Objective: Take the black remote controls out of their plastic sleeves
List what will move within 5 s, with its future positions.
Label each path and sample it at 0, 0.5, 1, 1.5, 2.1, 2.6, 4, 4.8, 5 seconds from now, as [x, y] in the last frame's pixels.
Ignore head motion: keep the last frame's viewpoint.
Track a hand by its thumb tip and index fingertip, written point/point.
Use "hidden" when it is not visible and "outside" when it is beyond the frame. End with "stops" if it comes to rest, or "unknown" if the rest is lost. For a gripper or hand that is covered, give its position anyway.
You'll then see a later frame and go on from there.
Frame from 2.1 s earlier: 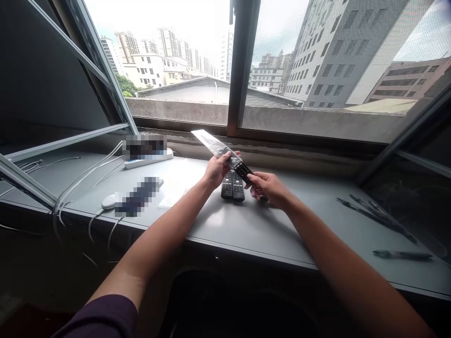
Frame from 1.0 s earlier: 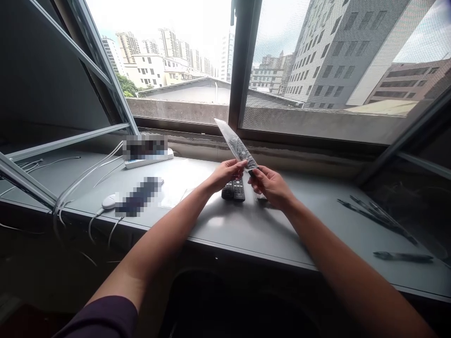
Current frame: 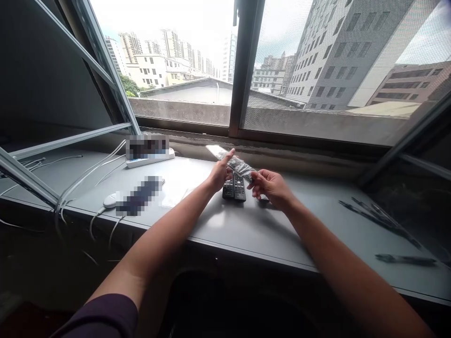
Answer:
black remote control: [240, 167] [233, 166] [230, 161] [236, 165] [227, 163] [242, 174] [250, 175] [243, 167] [242, 168]
clear plastic sleeve: [231, 162] [230, 163] [232, 163] [239, 167] [229, 163] [243, 176] [251, 173] [243, 164] [242, 167]
left hand: [237, 150]/[239, 159] [239, 153]/[239, 161] [253, 167]/[257, 171] [234, 153]/[240, 156] [227, 153]/[233, 152] [247, 161]/[256, 164] [253, 170]/[262, 177] [249, 165]/[251, 162] [246, 164]/[243, 158]
right hand: [252, 173]/[255, 180] [247, 181]/[246, 177] [246, 179]/[247, 183] [252, 174]/[251, 179] [257, 172]/[256, 170] [249, 190]/[242, 199] [246, 188]/[244, 193] [244, 179]/[251, 165] [249, 177]/[260, 163]

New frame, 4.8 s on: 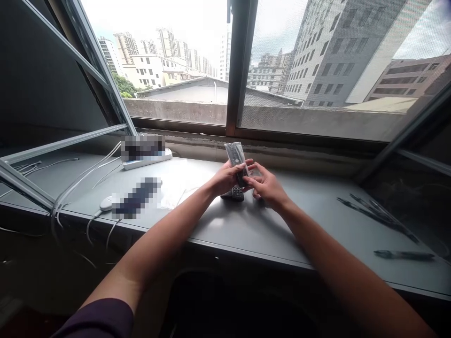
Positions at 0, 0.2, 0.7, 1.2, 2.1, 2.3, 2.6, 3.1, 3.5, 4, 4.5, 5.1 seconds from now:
black remote control: [238, 166] [238, 167] [245, 180] [245, 184] stops
clear plastic sleeve: [237, 163] [238, 166] [246, 178] [245, 182] stops
clear plastic sleeve: hidden hidden hidden hidden [196, 175] [198, 171] [231, 164] [242, 175] [244, 169] [244, 172] [234, 157] [238, 161]
left hand: [246, 164]/[248, 160] [243, 163]/[240, 157] [242, 168]/[240, 164] [231, 169]/[231, 162] [207, 174]/[212, 169] [207, 168]/[213, 157] [233, 161]/[231, 147] [243, 170]/[246, 154] [241, 166]/[243, 152] [242, 163]/[242, 161] [236, 154]/[239, 156] [243, 163]/[244, 165]
right hand: [242, 178]/[249, 164] [246, 176]/[258, 161] [249, 181]/[248, 182] [249, 182]/[250, 189] [245, 183]/[248, 192] [245, 183]/[248, 190] [246, 180]/[246, 172] [250, 171]/[258, 151] [257, 167]/[257, 153] [247, 174]/[256, 156] [249, 174]/[248, 173] [253, 174]/[243, 175]

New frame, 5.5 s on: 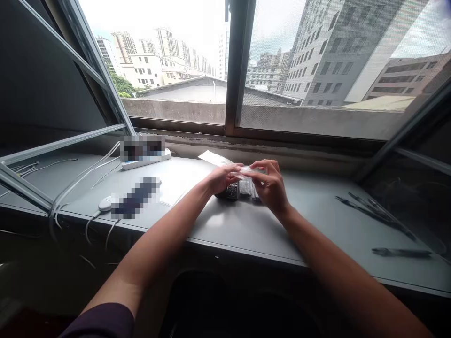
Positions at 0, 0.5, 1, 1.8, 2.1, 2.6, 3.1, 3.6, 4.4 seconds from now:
left hand: [240, 168]/[243, 165] [232, 160]/[234, 157] [234, 161]/[235, 159] [224, 156]/[232, 157] [215, 156]/[223, 154] [205, 158]/[212, 154] [196, 159]/[203, 155] [226, 149]/[229, 154] [230, 154]/[229, 157]
right hand: [253, 174]/[242, 173] [255, 172]/[247, 165] [250, 174]/[246, 168] [240, 187]/[235, 172] [239, 187]/[234, 173] [240, 186]/[235, 166] [242, 185]/[236, 166] [239, 185]/[239, 161] [239, 186]/[240, 159]

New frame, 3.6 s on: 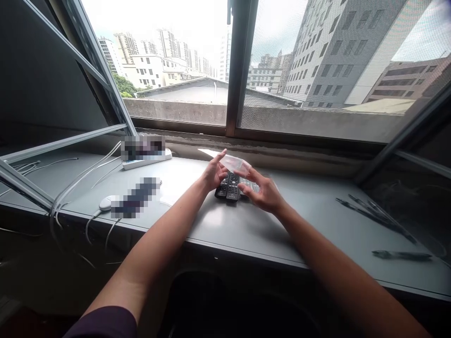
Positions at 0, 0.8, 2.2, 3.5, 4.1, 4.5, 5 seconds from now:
black remote control: [233, 187] [233, 187] [241, 175] [254, 165] [256, 173] [258, 177] [254, 177]
clear plastic sleeve: [225, 160] [222, 159] [216, 159] stops
left hand: [226, 150]/[230, 155] [230, 155]/[230, 157] [219, 151]/[221, 151] stops
right hand: [240, 186]/[239, 162] [240, 187]/[241, 160] [248, 172]/[245, 175] [259, 166]/[251, 167] [259, 165]/[251, 166] [259, 170]/[250, 169] [260, 169]/[251, 170]

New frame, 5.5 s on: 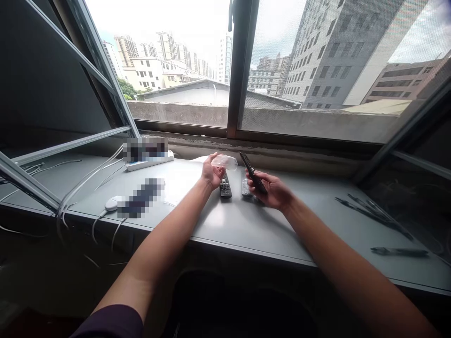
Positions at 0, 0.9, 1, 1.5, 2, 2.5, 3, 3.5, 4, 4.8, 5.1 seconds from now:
black remote control: [253, 174] [250, 175] [250, 171] [246, 176] [243, 183] [246, 183] [244, 177] [242, 183] [244, 175] [237, 176] [236, 175]
left hand: [217, 154]/[222, 155] [215, 154]/[221, 155] [212, 154]/[220, 155] [213, 155]/[220, 154] [214, 156]/[217, 150] [216, 158]/[221, 150] [215, 155]/[221, 148] [213, 153]/[221, 147] [215, 151]/[223, 147] [232, 152]/[232, 152] [240, 157]/[238, 163]
right hand: [254, 173]/[252, 170] [244, 182]/[245, 175] [248, 175]/[246, 174] [248, 173]/[245, 173] [243, 179]/[241, 182] [249, 180]/[246, 183] [246, 183]/[242, 172] [245, 184]/[240, 179] [246, 178]/[243, 170] [239, 185]/[243, 192] [238, 187]/[240, 192]

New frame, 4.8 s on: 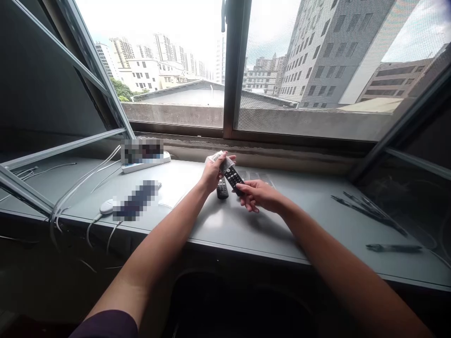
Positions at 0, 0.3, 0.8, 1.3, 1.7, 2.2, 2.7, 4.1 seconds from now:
black remote control: [233, 177] [232, 176] [230, 174] [232, 169] [236, 168] [228, 174] [231, 170] [225, 172]
clear plastic sleeve: [221, 161] [223, 159] [220, 157] [227, 155] [231, 142] [217, 150] [222, 149] [218, 161]
left hand: [228, 152]/[229, 152] [236, 157]/[234, 163] [233, 155]/[233, 158] [242, 161]/[242, 170] [247, 166]/[252, 173] [227, 153]/[230, 154] [237, 155]/[235, 163] [212, 146]/[219, 148]
right hand: [235, 186]/[239, 193] [234, 187]/[237, 192] [232, 189]/[235, 192] [231, 186]/[234, 187] [233, 182]/[234, 183] [229, 189]/[232, 192] [231, 184]/[234, 188] [227, 189]/[232, 193]

